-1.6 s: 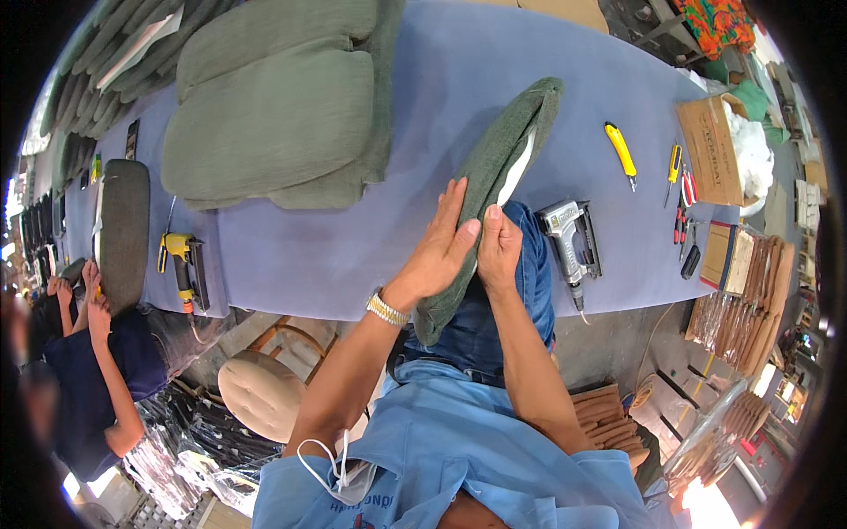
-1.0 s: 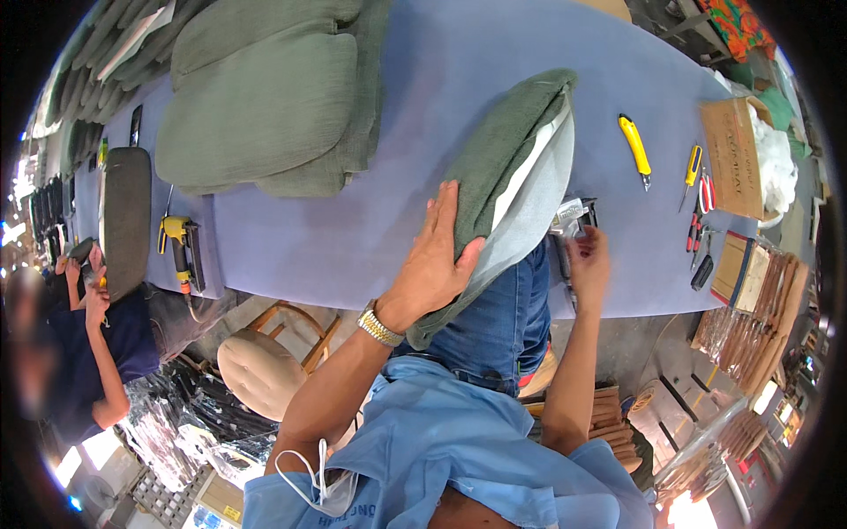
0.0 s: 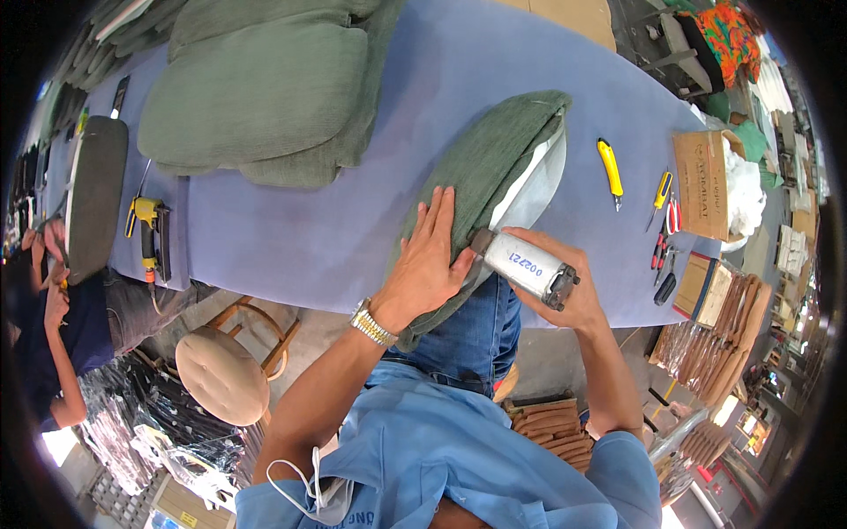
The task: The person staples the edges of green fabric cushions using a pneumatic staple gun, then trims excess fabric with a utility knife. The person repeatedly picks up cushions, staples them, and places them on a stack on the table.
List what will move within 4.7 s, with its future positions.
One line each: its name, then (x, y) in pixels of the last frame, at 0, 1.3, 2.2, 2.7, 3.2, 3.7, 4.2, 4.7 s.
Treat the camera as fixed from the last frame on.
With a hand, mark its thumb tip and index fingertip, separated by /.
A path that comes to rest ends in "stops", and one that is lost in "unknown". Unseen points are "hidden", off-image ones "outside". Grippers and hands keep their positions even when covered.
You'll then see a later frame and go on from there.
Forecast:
green fabric cushion with white lining: (492, 196) (485, 197) (475, 189) (485, 186) (496, 193) (498, 175) (467, 152) (490, 156)
silver pneumatic staple gun: (525, 266) (505, 266) (491, 269) (489, 271) (487, 291) (586, 264) (558, 215) (601, 217)
left hand: (468, 253)/(444, 189) (465, 256)/(445, 178) (439, 264)/(409, 201) (438, 267)/(411, 200) (442, 285)/(420, 207) (461, 258)/(430, 192) (449, 212)/(428, 143) (470, 210)/(469, 146)
right hand: (515, 291)/(510, 230) (496, 299)/(490, 234) (483, 293)/(476, 230) (484, 295)/(473, 237) (479, 318)/(474, 254) (567, 273)/(587, 242) (555, 230)/(575, 215) (583, 210)/(598, 201)

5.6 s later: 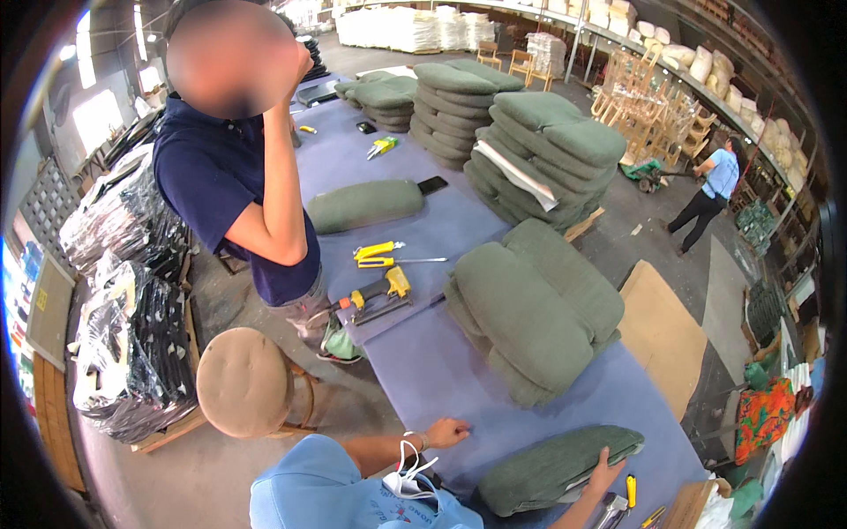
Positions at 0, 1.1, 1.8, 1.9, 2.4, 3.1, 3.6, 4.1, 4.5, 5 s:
green fabric cushion with white lining: (559, 468) (544, 484) (553, 483) (555, 489) (548, 491) (548, 491) (548, 491) (548, 491) (548, 491) (558, 482)
left hand: (468, 433)/(470, 426) (455, 416)/(450, 420) (506, 459)/(495, 443) (495, 469)/(491, 452) (341, 528)/(331, 520) outside/(316, 522) (351, 514)/(343, 509) outside unknown
right hand: (607, 450)/(624, 452) (559, 502)/(568, 503) outside outside outside outside (409, 527)/(409, 519) (559, 527)/(558, 524) (545, 508)/(541, 505) (552, 508)/(548, 505)

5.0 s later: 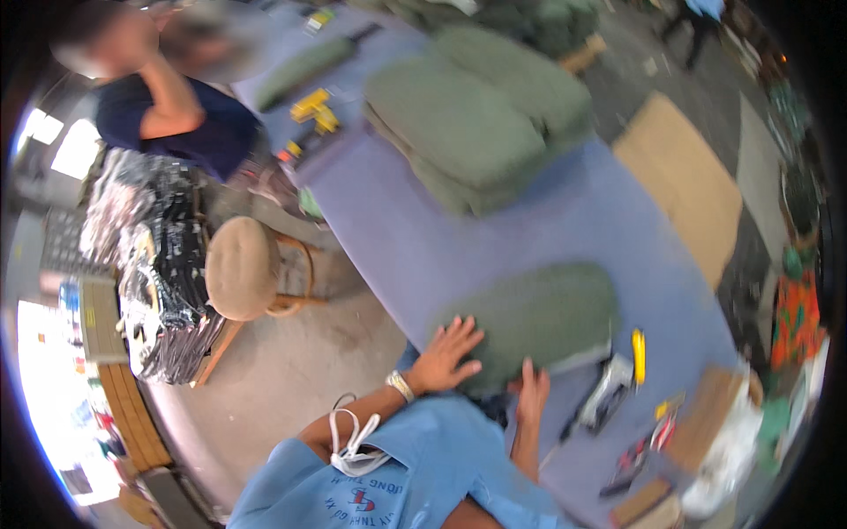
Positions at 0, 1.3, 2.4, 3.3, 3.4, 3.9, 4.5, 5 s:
green fabric cushion with white lining: (529, 324) (514, 294) (515, 287) (513, 261) (512, 259) (512, 271) (529, 285) (529, 281)
silver pneumatic staple gun: (603, 395) (603, 395) (603, 395) (603, 395) (603, 395) (611, 377) (604, 385) (516, 348)
left hand: (477, 361)/(477, 326) (454, 351)/(464, 307) (502, 256)/(511, 248) (469, 303)/(465, 263) (469, 306)/(463, 262) (468, 307)/(455, 264) (486, 322)/(473, 274) (474, 329)/(476, 277)
right hand: (528, 361)/(527, 357) (503, 317)/(514, 324) (506, 310)/(492, 328) (480, 296)/(467, 310) (481, 297)/(466, 311) (585, 380)/(599, 378) (595, 384)/(611, 369) (507, 363)/(514, 316)

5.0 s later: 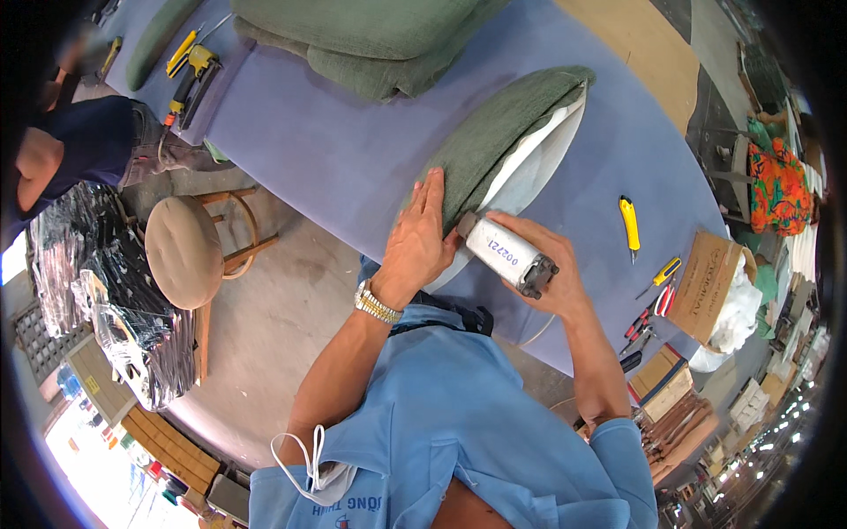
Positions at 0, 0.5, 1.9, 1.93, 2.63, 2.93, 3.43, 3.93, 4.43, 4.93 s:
silver pneumatic staple gun: (508, 254) (511, 259) (513, 259) (526, 263) (575, 285) stops
left hand: (446, 231)/(433, 169) (454, 244)/(438, 175) (451, 232)/(430, 173) (450, 228)/(428, 172) (444, 209)/(419, 160) (448, 211)/(424, 162) (452, 206)/(430, 155) (460, 212)/(435, 163) (462, 216)/(443, 163) (462, 253)/(447, 187)
right hand: (499, 271)/(496, 213) (501, 279)/(497, 218) (501, 274)/(510, 241) (515, 271)/(524, 245) unknown

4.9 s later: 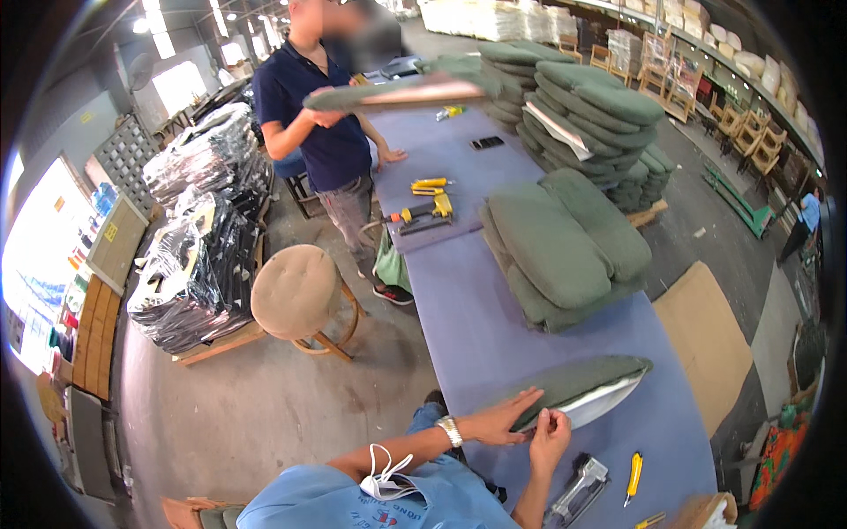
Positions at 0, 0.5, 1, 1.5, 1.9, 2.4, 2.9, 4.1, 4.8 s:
silver pneumatic staple gun: (578, 489) (578, 489) (578, 489) (578, 489) (578, 489) (581, 487) (592, 476) (548, 422) (542, 431)
left hand: (520, 439)/(538, 393) (503, 439)/(520, 393) (513, 388)/(519, 374) (527, 381)/(532, 371) (518, 408)/(522, 373) (521, 419)/(526, 383) (527, 421)/(529, 384) (508, 419)/(522, 378) (508, 425)/(525, 385)
right hand: (546, 410)/(547, 420) (541, 409)/(533, 428) (534, 404)/(519, 418) (530, 399)/(514, 409) (525, 404)/(508, 414) (565, 497)/(582, 495) (587, 470)/(594, 470) (529, 439)/(547, 409) (526, 450)/(542, 421)

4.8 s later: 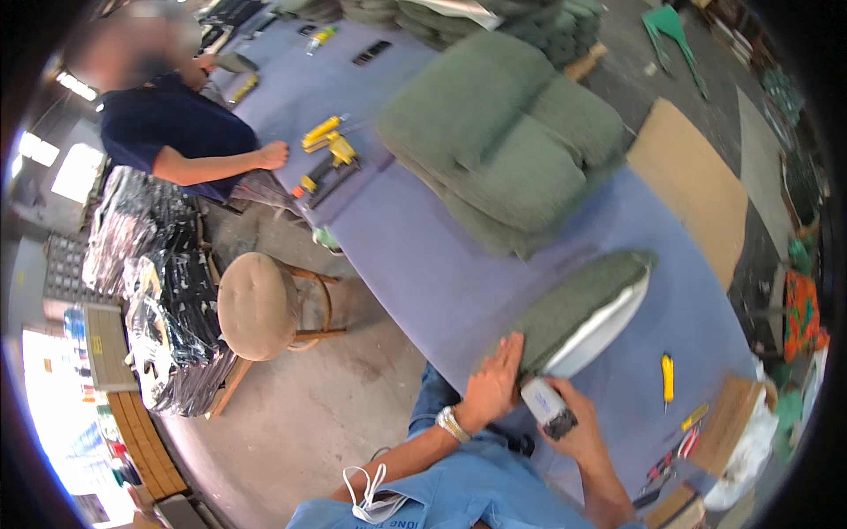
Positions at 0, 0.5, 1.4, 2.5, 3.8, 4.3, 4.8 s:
green fabric cushion with white lining: (576, 317) (578, 320) (573, 327) (566, 332) (561, 321) (563, 325) (572, 325)
silver pneumatic staple gun: (547, 406) (550, 401) (541, 415) (529, 422) (554, 427) (587, 423) outside
left hand: (511, 383)/(514, 334) (519, 390)/(519, 332) (508, 392)/(504, 337) (487, 398)/(495, 343) (493, 385)/(479, 338) (499, 389)/(471, 352) (488, 364)/(482, 321)
right hand: (537, 420)/(545, 382) (541, 413)/(550, 374) (526, 427)/(538, 383) (511, 432)/(525, 388) (535, 439)/(553, 405) (577, 409)/(589, 392) unknown

